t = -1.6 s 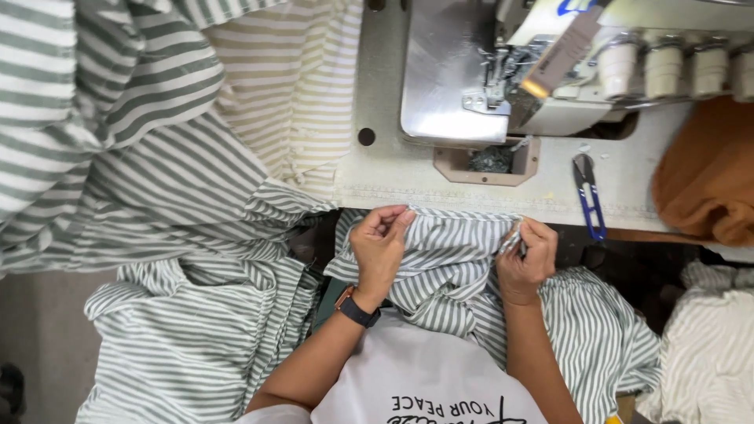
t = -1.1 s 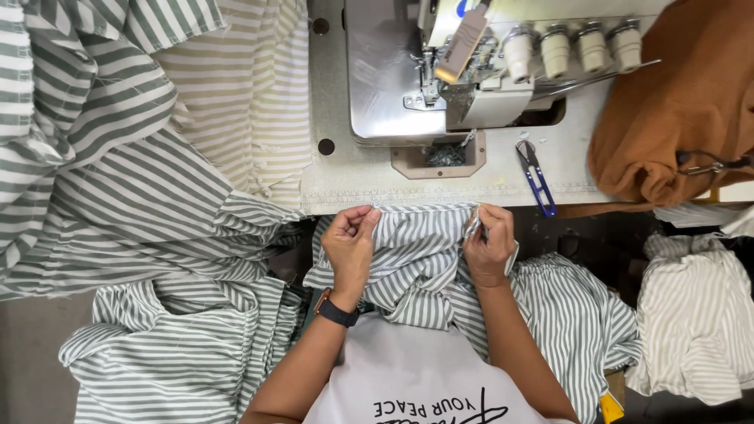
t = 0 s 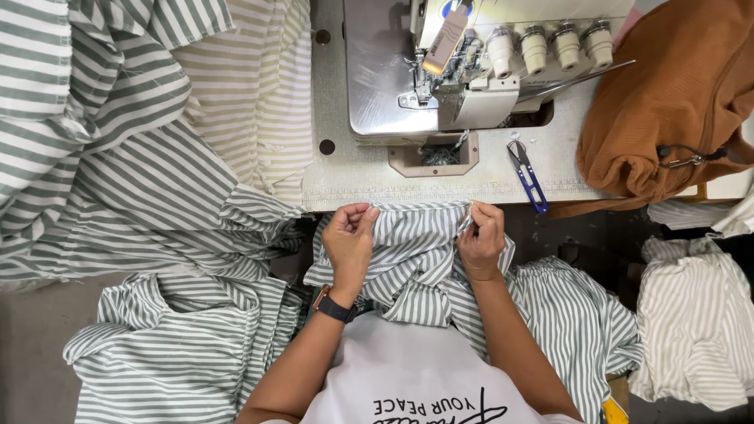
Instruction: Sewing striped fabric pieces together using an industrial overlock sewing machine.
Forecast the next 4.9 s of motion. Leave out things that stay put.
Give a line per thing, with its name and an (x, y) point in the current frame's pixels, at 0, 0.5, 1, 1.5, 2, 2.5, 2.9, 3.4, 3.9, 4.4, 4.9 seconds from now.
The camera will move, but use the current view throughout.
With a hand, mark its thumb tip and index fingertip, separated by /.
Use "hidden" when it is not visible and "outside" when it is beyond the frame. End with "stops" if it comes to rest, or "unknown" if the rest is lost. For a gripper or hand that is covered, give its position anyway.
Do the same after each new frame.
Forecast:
green and white striped garment: (415, 259) (419, 276) (418, 280) (412, 287) (406, 276) (406, 275) (412, 277) (417, 283) (417, 290) (420, 298) (391, 277)
left hand: (375, 209)/(367, 207) (456, 230)/(455, 212) (443, 233)/(442, 235) (437, 240)/(433, 244) (372, 241)/(368, 220) (359, 228)/(353, 223) (372, 237)/(365, 210) (428, 242)/(431, 238) (416, 253)/(417, 250) (409, 247)/(410, 246) (339, 177)/(343, 177)
right hand: (472, 209)/(470, 208) (465, 227)/(464, 225) (452, 232)/(457, 228) (445, 238)/(451, 236) (464, 230)/(472, 233) (461, 231)/(466, 233) (450, 236)/(453, 236) (437, 241)/(436, 243) (422, 247)/(422, 251) (410, 242)/(411, 242) (398, 255)/(406, 238)

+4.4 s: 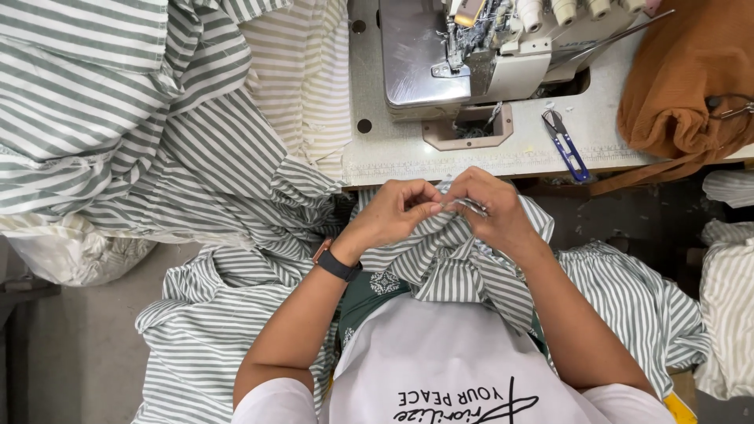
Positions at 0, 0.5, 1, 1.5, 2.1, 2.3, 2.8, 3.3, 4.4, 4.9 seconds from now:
green and white striped garment: (454, 253) (426, 234) (422, 219) (416, 212) (409, 204) (407, 208) (413, 213) (414, 219) (431, 223) (428, 232)
left hand: (442, 204)/(443, 204) (376, 135)/(380, 135) (299, 98)/(303, 101) (312, 61)/(313, 64) (320, 70)/(322, 74) (314, 67)/(316, 72) (318, 83)/(318, 89) (248, 133)/(245, 137) (361, 136)/(362, 134) (404, 162)/(405, 158)
right hand: (443, 200)/(444, 199) (432, 218)/(439, 201) (450, 241)/(454, 233) (439, 246)/(454, 240) (435, 206)/(462, 183) (444, 200)/(446, 185) (439, 218)/(446, 217) (444, 205)/(454, 207) (515, 225)/(525, 229) (496, 199)/(509, 184)

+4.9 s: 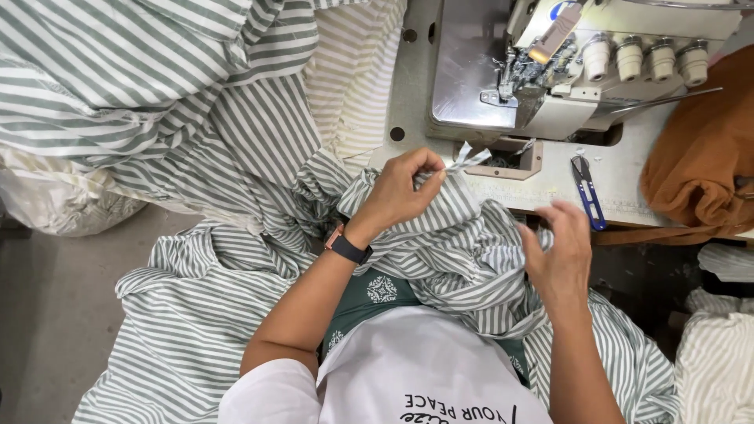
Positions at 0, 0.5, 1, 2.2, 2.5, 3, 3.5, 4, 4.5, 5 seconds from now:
green and white striped garment: (454, 250) (457, 254) (462, 262) (466, 265) (456, 260) (452, 262) (455, 259) (458, 264) (473, 259) (419, 286)
blue-handled thread snips: (588, 192) (588, 192) (588, 192) (513, 242) (484, 257) (481, 249) (480, 247) (479, 249) (592, 194) (599, 190)
left hand: (443, 177)/(444, 173) (455, 205)/(455, 202) (459, 209)/(457, 207) (460, 202)/(458, 205) (466, 211)/(464, 216) (463, 219)/(462, 221) (464, 221)/(465, 217) (469, 224)/(468, 222) (455, 211)/(455, 210) (335, 359)/(335, 360)
right hand: (522, 230)/(537, 218) (465, 201)/(468, 199) (471, 205)/(472, 213) (533, 233)/(517, 245) (490, 241)/(468, 257) (485, 233)/(465, 251) (483, 232)/(464, 250) (483, 234)/(465, 254) (580, 194)/(594, 199) (448, 256)/(445, 250)

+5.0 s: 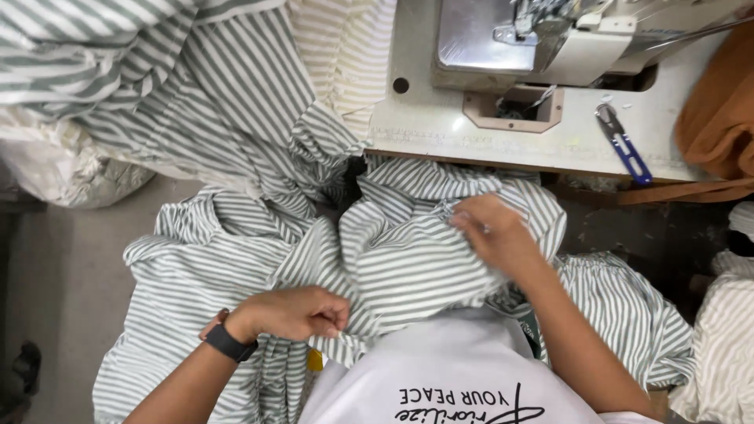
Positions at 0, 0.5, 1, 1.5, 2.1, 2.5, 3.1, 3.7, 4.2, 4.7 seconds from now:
green and white striped garment: (424, 253) (440, 245) (434, 248) (423, 236) (429, 238) (428, 270) (453, 241) (445, 197) (442, 196) (448, 202)
left hand: (338, 327)/(338, 328) (466, 208)/(468, 188) (440, 200)/(439, 190) (384, 101)/(385, 110) (217, 94)/(245, 164) (106, 202)/(116, 273) (333, 41)/(341, 41) (440, 61)/(441, 54) (444, 79)/(441, 72) (461, 107)/(467, 82)
right hand: (456, 222)/(453, 216) (419, 270)/(421, 262) (452, 201)/(466, 180) (454, 214)/(464, 206) (430, 251)/(447, 217) (464, 226)/(444, 204) (561, 244)/(597, 263) (471, 129)/(482, 125) (465, 136)/(479, 118) (476, 103)/(472, 107)

